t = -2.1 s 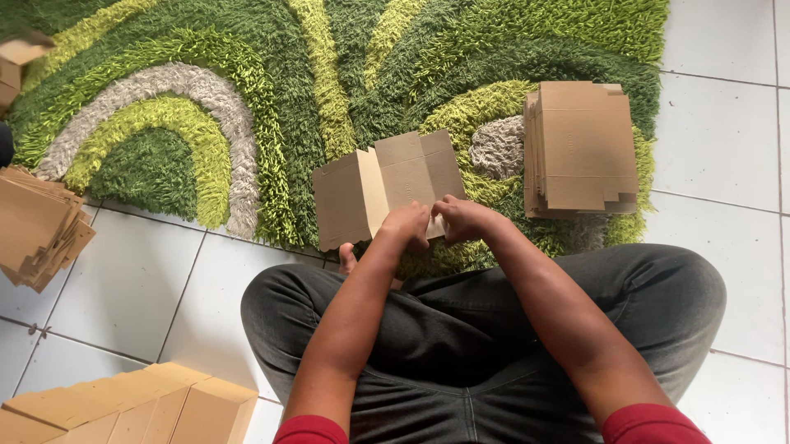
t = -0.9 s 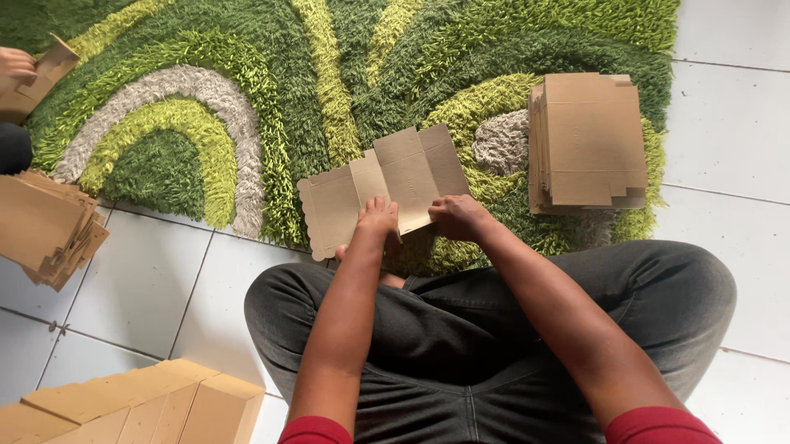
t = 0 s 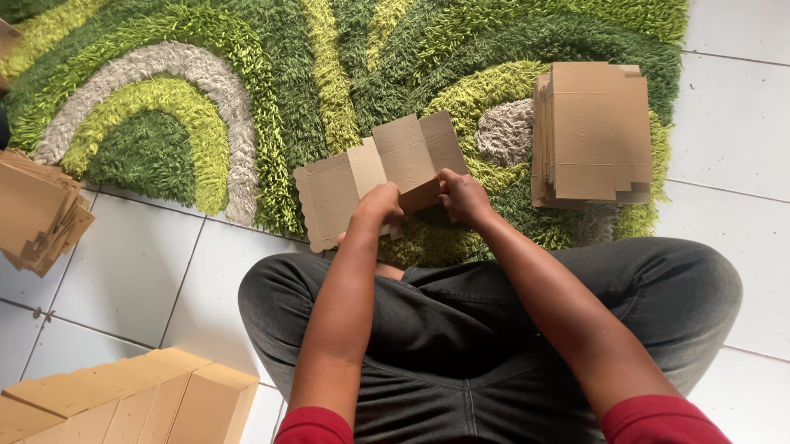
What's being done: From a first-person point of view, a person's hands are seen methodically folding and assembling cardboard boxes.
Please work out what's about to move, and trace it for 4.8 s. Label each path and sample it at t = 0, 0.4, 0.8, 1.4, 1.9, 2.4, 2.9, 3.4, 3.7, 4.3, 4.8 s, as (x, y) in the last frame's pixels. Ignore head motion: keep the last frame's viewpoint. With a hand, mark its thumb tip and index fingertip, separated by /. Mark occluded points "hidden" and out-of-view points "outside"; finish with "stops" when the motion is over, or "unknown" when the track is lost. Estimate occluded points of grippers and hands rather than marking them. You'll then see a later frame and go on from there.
left hand: (402, 219)/(399, 209) (399, 212)/(394, 200) (398, 215)/(388, 197) (396, 210)/(388, 194) (392, 203)/(387, 195) (409, 202)/(410, 195) (428, 207)/(431, 197) (429, 200)/(429, 195) (424, 182)/(425, 183) (415, 185)/(412, 189) (419, 203)/(410, 202)
right hand: (439, 199)/(438, 186) (438, 198)/(438, 183) (432, 202)/(438, 172) (400, 218)/(433, 168) (416, 214)/(438, 162) (445, 204)/(456, 165) (440, 196)/(441, 184) (442, 197)/(441, 186) (436, 177)/(441, 184) (439, 189)/(441, 191) (444, 193)/(449, 193)

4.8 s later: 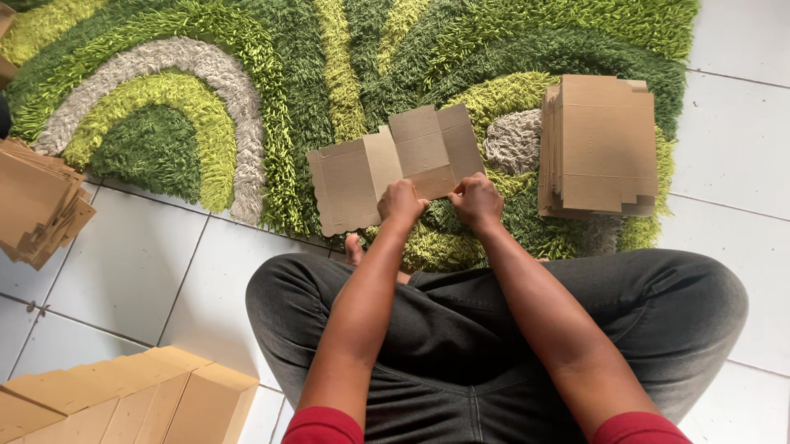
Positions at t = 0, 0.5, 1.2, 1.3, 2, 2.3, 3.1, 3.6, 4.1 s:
brown die-cut cardboard box blank: (399, 169) (400, 168) (400, 170) (399, 171) (414, 166) (421, 167) (421, 164) stops
left hand: (426, 206)/(416, 205) (418, 201)/(407, 198) (396, 199)/(398, 199) (397, 198)/(397, 197) (410, 229)/(405, 194) (418, 224)/(425, 198) (414, 210)/(414, 201) (406, 201)/(404, 194) (397, 189)/(407, 191)
right hand: (451, 197)/(456, 197) (448, 194)/(462, 192) (461, 193)/(457, 189) (463, 193)/(459, 189) (447, 193)/(442, 197) (456, 226)/(446, 203) (435, 200)/(434, 200) (430, 194)/(437, 188) (412, 202)/(419, 201)

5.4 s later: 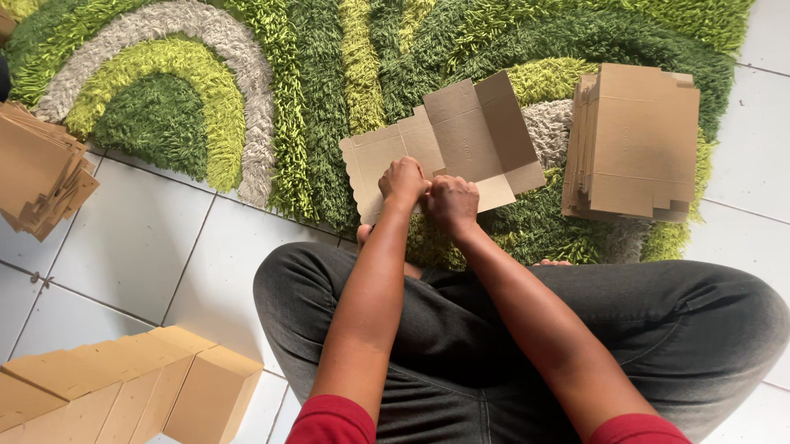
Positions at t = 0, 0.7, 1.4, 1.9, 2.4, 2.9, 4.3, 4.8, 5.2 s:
brown die-cut cardboard box blank: (439, 147) (439, 149) (440, 146) (439, 150) (476, 132) stops
left hand: (420, 183)/(425, 184) (416, 180)/(426, 183) (419, 187)/(426, 187) (407, 197)/(398, 179) (424, 196)/(427, 177) (427, 190)/(432, 186) (412, 188)/(413, 183) (406, 183)/(405, 181) (402, 181)/(406, 180)
right hand: (429, 186)/(436, 198) (444, 190)/(447, 192) (448, 186)/(450, 187) (501, 153)/(519, 147) (566, 151)/(582, 138) (453, 192)/(453, 185) (442, 177)/(447, 178) (439, 179)/(448, 176) (440, 179)/(451, 170)

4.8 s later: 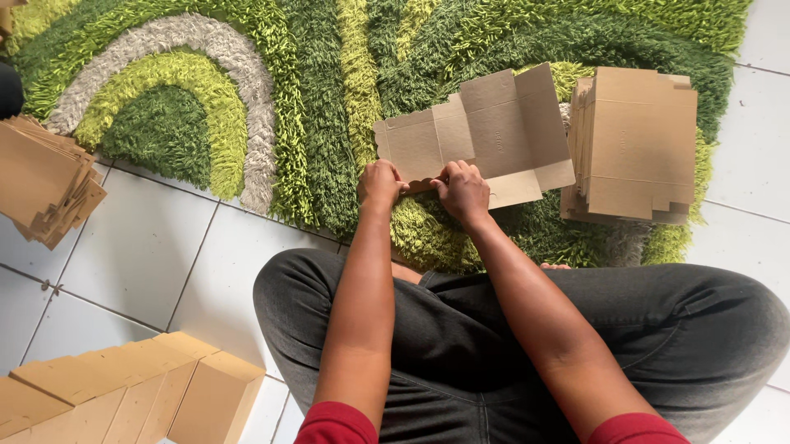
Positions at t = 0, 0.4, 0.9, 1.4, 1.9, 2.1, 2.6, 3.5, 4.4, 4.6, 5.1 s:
left hand: (403, 188)/(402, 186) (399, 186)/(403, 185) (400, 191)/(395, 187) (405, 190)/(392, 187) (399, 191)/(390, 183) (399, 191)/(384, 183) (390, 189)/(383, 183) (403, 186)/(377, 177) (417, 177)/(405, 162) (407, 183)/(403, 164) (405, 187)/(404, 161)
right hand: (434, 183)/(443, 181) (435, 183)/(447, 175) (434, 183)/(448, 175) (416, 191)/(437, 188) (422, 187)/(441, 182) (433, 183)/(442, 183) (423, 215)/(405, 195) (433, 209)/(439, 190) (430, 203)/(415, 171) (417, 203)/(418, 204) (421, 195)/(425, 200)

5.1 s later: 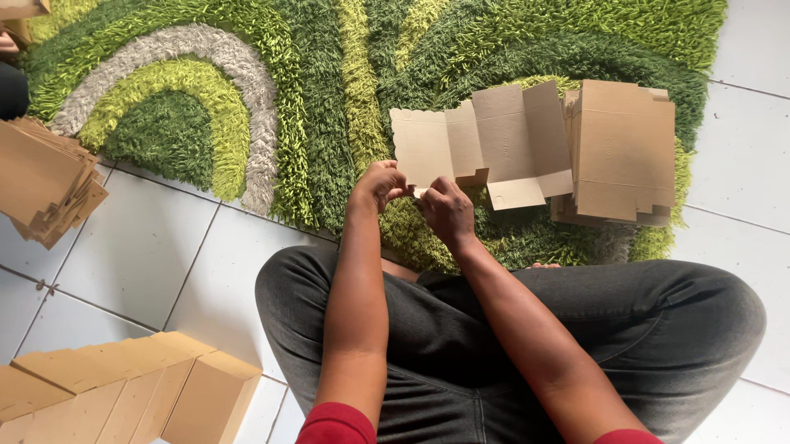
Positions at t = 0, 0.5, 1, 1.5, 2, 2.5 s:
left hand: (406, 190)/(405, 166) (411, 186)/(398, 173) (408, 190)/(400, 186) (408, 191)/(403, 190) (414, 189)/(401, 185) (417, 172)/(404, 178)

